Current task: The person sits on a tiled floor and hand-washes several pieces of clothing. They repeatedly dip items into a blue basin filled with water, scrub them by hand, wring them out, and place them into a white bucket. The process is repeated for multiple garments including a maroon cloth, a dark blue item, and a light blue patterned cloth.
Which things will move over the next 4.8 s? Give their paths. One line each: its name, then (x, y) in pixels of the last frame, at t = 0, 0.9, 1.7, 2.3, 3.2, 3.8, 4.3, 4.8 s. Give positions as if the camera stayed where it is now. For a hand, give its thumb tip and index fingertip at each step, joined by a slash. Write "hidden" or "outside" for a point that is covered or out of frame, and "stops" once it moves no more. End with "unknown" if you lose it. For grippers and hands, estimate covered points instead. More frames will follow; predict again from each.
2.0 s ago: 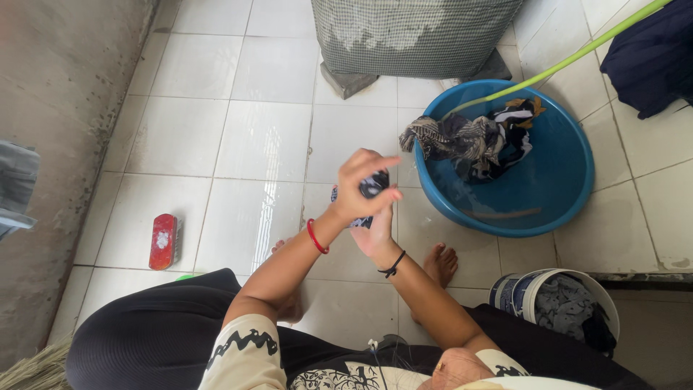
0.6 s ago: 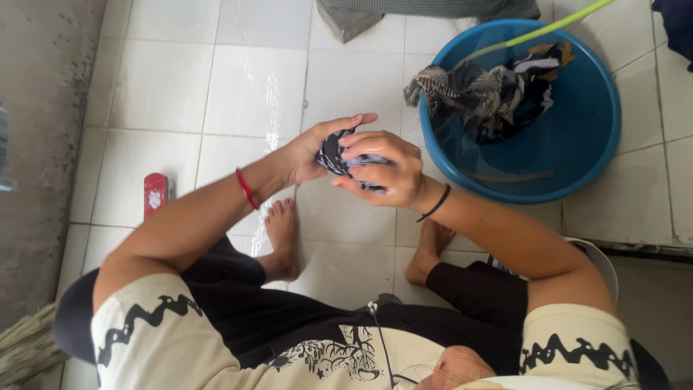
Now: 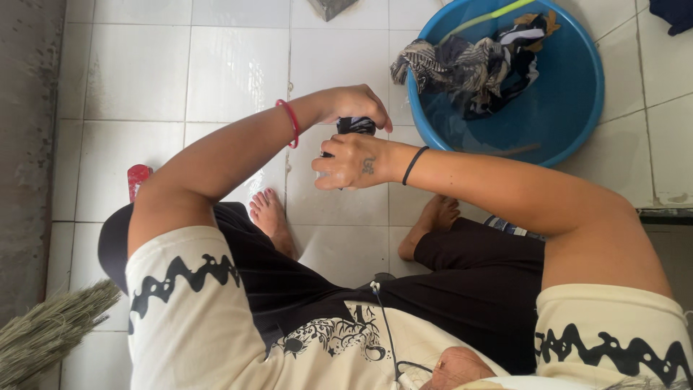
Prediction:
black and pale blue patterned cloth: (353, 130) (353, 101) (346, 65) (373, 62) (349, 107) (356, 136) (370, 127) (386, 130)
left hand: (379, 126)/(387, 131) (379, 54)/(377, 40) (420, 118)/(444, 125) (284, 13)/(335, 58) (384, 87)/(397, 92) (392, 123)/(398, 127) (403, 110)/(414, 108) (409, 108)/(421, 102)
right hand: (338, 181)/(331, 180) (334, 182)/(317, 158) (381, 75)/(327, 79) (397, 77)/(430, 66) (319, 189)/(334, 175) (325, 186)/(330, 182) (340, 167)/(349, 165) (340, 168)/(351, 166)

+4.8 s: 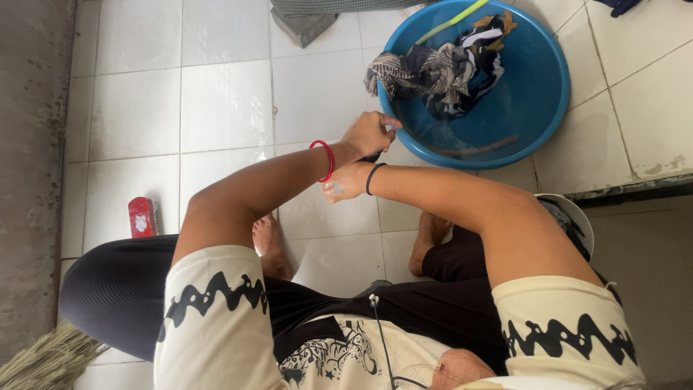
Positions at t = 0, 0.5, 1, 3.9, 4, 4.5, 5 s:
black and pale blue patterned cloth: (369, 158) (397, 152) outside (583, 211) stops
small navy garment: hidden hidden hidden hidden outside (339, 123) (347, 188)
left hand: (389, 135)/(399, 128) (415, 118)/(417, 116) (571, 184)/(577, 168) outside outside (377, 41)/(342, 8) (290, 72)/(340, 26)
right hand: (330, 197)/(341, 194) (379, 202)/(379, 200) (627, 251)/(656, 245) unknown

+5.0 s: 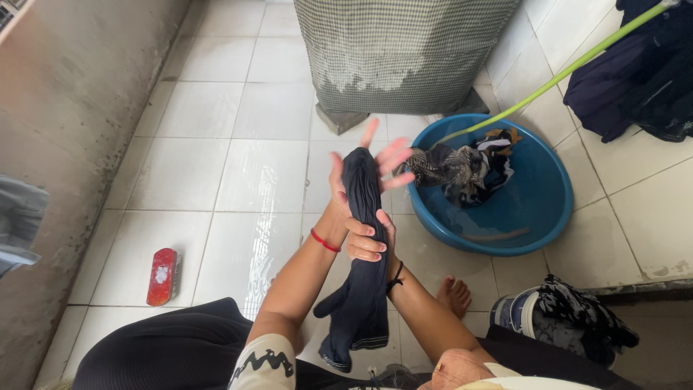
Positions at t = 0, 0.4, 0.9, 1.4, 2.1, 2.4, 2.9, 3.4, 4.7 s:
small navy garment: (365, 255) (356, 227) (371, 255) (369, 259) (330, 271) (330, 267) (326, 267) (348, 213) (343, 204)
left hand: (331, 157)/(372, 129) (365, 185)/(363, 182) (345, 144)/(400, 174) (341, 178)/(363, 168) (353, 221)/(360, 222) (353, 215)/(357, 213) (352, 200)/(356, 193) (327, 170)/(329, 161) (352, 179)/(352, 196)
right hand: (384, 211)/(366, 226) (341, 214)/(345, 208) (370, 211)/(342, 223) (380, 224)/(356, 227) (319, 246)/(323, 249) (323, 235)/(331, 238) (321, 225)/(338, 221) (335, 199)/(352, 187) (352, 234)/(348, 229)

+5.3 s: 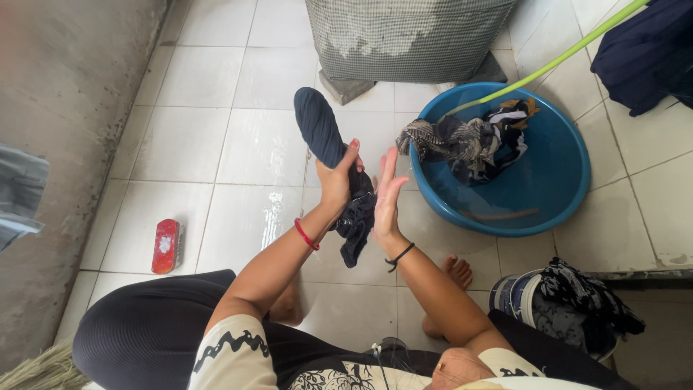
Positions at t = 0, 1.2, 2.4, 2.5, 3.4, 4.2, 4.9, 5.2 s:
small navy garment: (341, 168) (344, 174) (344, 165) (348, 166) (333, 192) (357, 189) (358, 186) (368, 188)
left hand: (357, 144)/(356, 158) (354, 159)/(370, 162) (360, 151)/(358, 149) (365, 155)/(359, 152) (337, 175)/(347, 171) (361, 158)/(370, 166) (390, 197)/(385, 200) (396, 214)/(386, 216)
right hand: (405, 181)/(390, 151) (399, 178)/(419, 170) (382, 167)/(382, 151) (387, 168)/(381, 160) (384, 189)/(388, 175) (371, 209)/(386, 199) (337, 254)/(346, 254) (342, 261)/(349, 257)

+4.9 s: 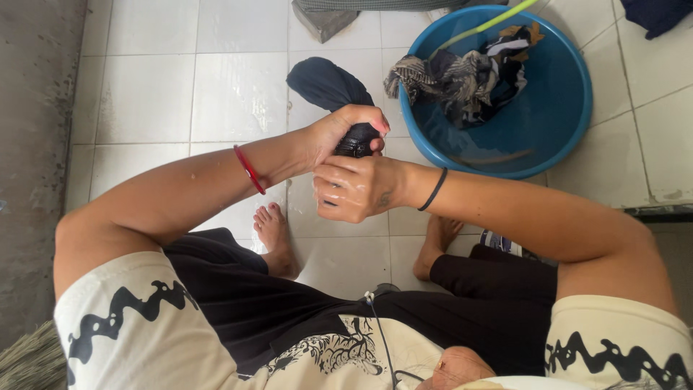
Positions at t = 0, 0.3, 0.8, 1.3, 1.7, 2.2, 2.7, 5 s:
small navy garment: (346, 114) (360, 119) (374, 125) (383, 123) (384, 111) (389, 110) (511, 153) hidden
left hand: (386, 125)/(380, 130) (393, 148)/(382, 150) (393, 163)/(385, 157) (397, 156)/(388, 143) (404, 143)/(393, 136) (412, 141)/(399, 139) (487, 114)/(500, 159) (434, 34)/(441, 41)
right hand: (326, 194)/(336, 193) (335, 202)/(343, 198) (360, 200)/(356, 195) (380, 189)/(368, 180) (371, 188)/(364, 176) (358, 185)/(356, 172) (481, 205)/(489, 197) unknown

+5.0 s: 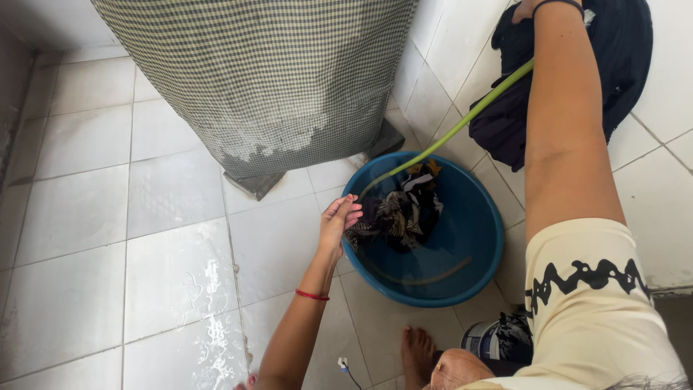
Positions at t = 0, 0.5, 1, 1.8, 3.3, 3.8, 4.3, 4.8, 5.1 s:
dark navy garment with gathered edge: hidden hidden hidden (307, 273) (315, 358) (303, 356) (284, 352) (299, 368) (307, 353)
left hand: (350, 197)/(357, 198) (338, 199)/(347, 202) (373, 188)/(371, 171) (316, 238)/(281, 209) (232, 304)/(256, 272) (296, 275)/(304, 268) (287, 279)/(290, 275) (266, 251)/(325, 270) (208, 302)/(235, 261)

